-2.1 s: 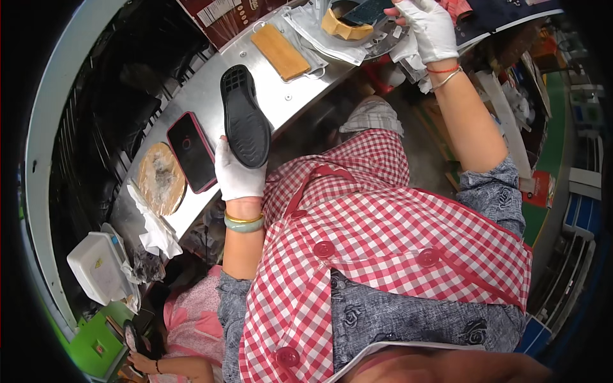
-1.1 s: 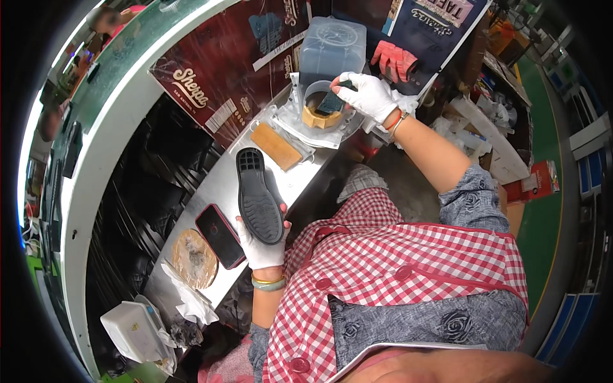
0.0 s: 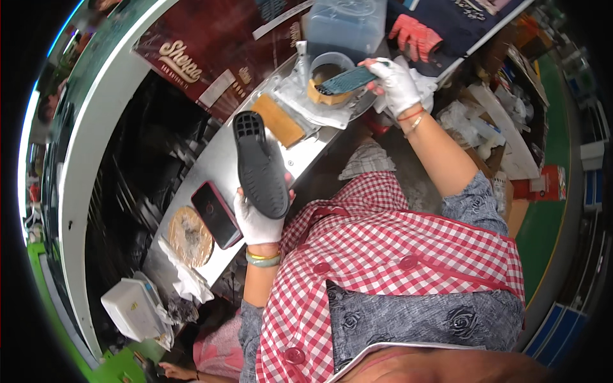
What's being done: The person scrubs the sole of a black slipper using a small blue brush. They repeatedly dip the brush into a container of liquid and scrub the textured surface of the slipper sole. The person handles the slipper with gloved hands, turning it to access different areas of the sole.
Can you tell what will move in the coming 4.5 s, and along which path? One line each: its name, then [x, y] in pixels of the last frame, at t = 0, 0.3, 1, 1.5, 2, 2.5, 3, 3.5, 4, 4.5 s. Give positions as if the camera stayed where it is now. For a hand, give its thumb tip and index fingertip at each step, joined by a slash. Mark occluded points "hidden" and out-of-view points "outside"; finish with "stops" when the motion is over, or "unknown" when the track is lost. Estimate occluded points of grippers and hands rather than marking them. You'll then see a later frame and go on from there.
small blue brush: [349, 80] [286, 150] [269, 153] [274, 128] [278, 120] [288, 116] [283, 146] [276, 178] [279, 201] [266, 215]
black slipper sole: [260, 165] [254, 164] [254, 173] [261, 172] [267, 174] [268, 175] [267, 174] [257, 166] [268, 165] [287, 204]
left hand: [236, 189]/[258, 165] [230, 192]/[259, 164] [233, 206]/[260, 168] [244, 213]/[268, 173] [249, 213]/[275, 177] [248, 215]/[276, 180] [244, 207]/[271, 175] [230, 195]/[259, 167] [229, 191]/[258, 169] [247, 185]/[284, 174]
right hand: [368, 59]/[359, 63] [303, 123]/[292, 130] [284, 133]/[272, 138] [289, 106]/[276, 110] [294, 96]/[284, 102] [307, 95]/[296, 100] [296, 122]/[287, 128] [285, 157]/[278, 162] [284, 182]/[278, 189] [259, 194]/[263, 203]

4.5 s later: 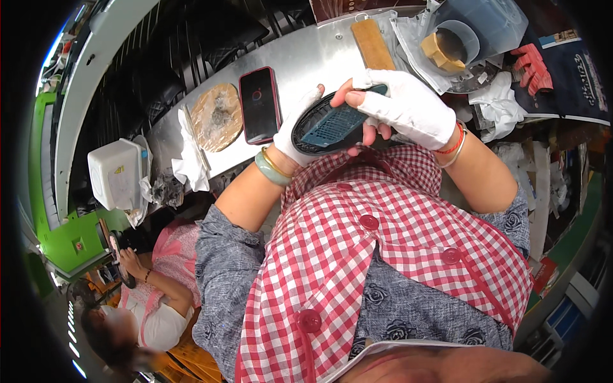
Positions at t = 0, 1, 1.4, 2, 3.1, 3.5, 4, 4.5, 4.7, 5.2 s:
small blue brush: [337, 123] [369, 129] [405, 125] [347, 99] [475, 78] [479, 64] [477, 55] [471, 55] [470, 61] [393, 78]
black slipper sole: [337, 124] [336, 142] [330, 139] [332, 76] hidden hidden hidden hidden hidden hidden
left hand: [319, 82]/[363, 93] [318, 94]/[348, 118] [309, 92]/[338, 119] [297, 67]/[337, 70] unknown
right hand: [347, 95]/[338, 108] [369, 108]/[362, 116] [411, 99]/[401, 105] [375, 98]/[365, 91] [511, 91]/[498, 79] [515, 77]/[503, 67] [490, 50]/[484, 48] [489, 49]/[479, 46] [493, 56]/[483, 53] [418, 58]/[402, 60]

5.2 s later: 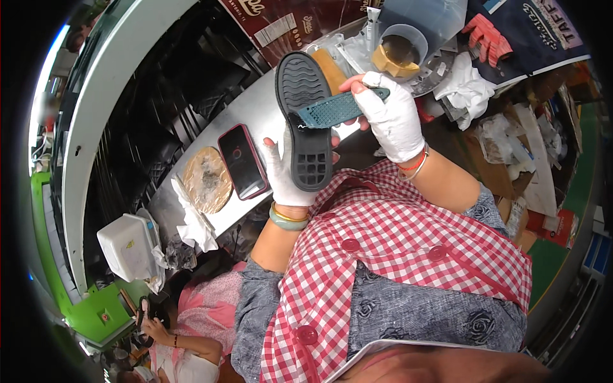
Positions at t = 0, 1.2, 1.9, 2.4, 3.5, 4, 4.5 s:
small blue brush: [337, 109] [335, 164] [312, 170] [350, 170] [385, 79] [330, 119] [337, 95]
black slipper sole: [306, 121] [336, 133] [343, 173] [336, 174] [297, 109] [298, 101] [304, 106]
left hand: [257, 140]/[304, 114] [280, 126]/[334, 119] [295, 120]/[339, 133] [289, 125]/[338, 161] [271, 138]/[300, 122] [270, 138]/[312, 115] [279, 149]/[316, 121]
right hand: [354, 82]/[342, 89] [338, 144]/[335, 150] [303, 154]/[303, 159] [356, 148]/[353, 154] [415, 57]/[401, 63] [350, 97]/[334, 103] [356, 75]/[342, 78]

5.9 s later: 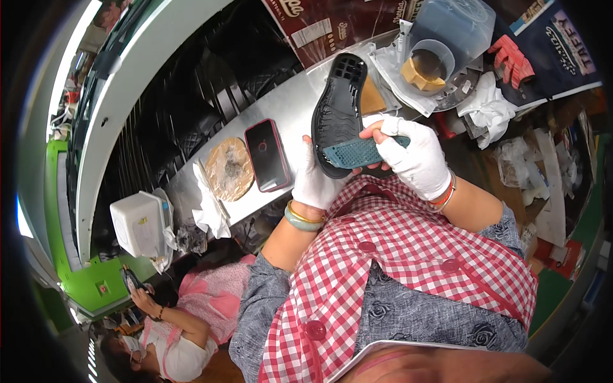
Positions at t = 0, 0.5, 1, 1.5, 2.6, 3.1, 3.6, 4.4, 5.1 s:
small blue brush: [359, 151] [329, 160] [297, 128] [323, 124] [348, 91] [425, 48] [414, 62] [453, 63] [439, 64]
black slipper sole: [339, 115] [336, 155] [311, 133] [310, 133] [319, 100] hidden hidden hidden hidden
black slipper sole: hidden hidden hidden hidden hidden [118, 36] [133, 25] [277, 104] [337, 125]
left hand: [297, 134]/[341, 127] [298, 128]/[338, 133] [281, 105]/[303, 129] [284, 100]/[302, 128] [280, 101]/[317, 100] outside [138, 39]/[123, 40] [292, 175]/[261, 164] [315, 129]/[341, 124]
right hand: [373, 133]/[363, 136] [332, 138]/[327, 147] [296, 117]/[295, 121] [322, 107]/[320, 112] [372, 101]/[367, 89] [459, 79]/[450, 59] [446, 77]/[435, 64] [483, 69]/[473, 65] [451, 51]/[444, 54]

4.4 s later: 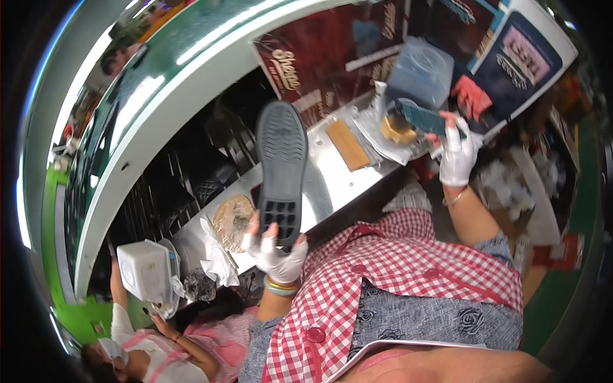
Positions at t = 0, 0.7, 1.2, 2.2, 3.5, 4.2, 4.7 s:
small blue brush: [424, 120] [413, 120] [404, 136] [350, 190] [322, 221] [352, 216] [416, 119]
black slipper sole: [282, 172] [330, 185] [331, 177] [325, 168] [328, 223] [341, 222] [285, 174]
left hand: [296, 231]/[271, 222] [311, 189]/[333, 183] [301, 185]/[333, 177] [286, 181]/[325, 165] [307, 175]/[356, 192] [314, 177]/[351, 188] [261, 188]/[277, 167]
right hand: [449, 120]/[441, 117] [422, 107]/[417, 110] [424, 121]/[413, 124] [357, 173]/[351, 178] [315, 209]/[318, 214] [359, 200]/[358, 204] [427, 106]/[420, 107]

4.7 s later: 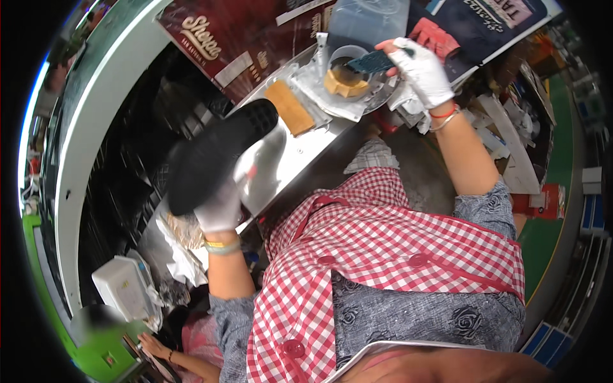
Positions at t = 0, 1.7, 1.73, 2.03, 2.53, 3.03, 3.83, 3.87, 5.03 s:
small blue brush: [374, 62] [305, 105] [305, 102] [303, 81] [299, 162] [299, 198] [239, 213] [239, 210] [283, 153]
black slipper sole: [220, 153] [276, 139] [277, 139] [282, 145] [276, 144] [274, 151] [253, 196] [253, 194] [253, 172]
left hand: [199, 175]/[214, 145] [266, 207]/[297, 162] [267, 208]/[298, 163] [270, 211]/[301, 167] [251, 191]/[289, 159] [235, 187]/[282, 170] [212, 189]/[242, 185] [212, 188]/[241, 185] [202, 162]/[228, 174]
right hand: [386, 46]/[378, 48] [326, 88]/[308, 88] [327, 85]/[310, 85] [326, 63]/[309, 66] [312, 138]/[300, 146] [307, 177]/[301, 185] [230, 196]/[237, 202] [230, 194]/[237, 199] [283, 134]/[286, 141]

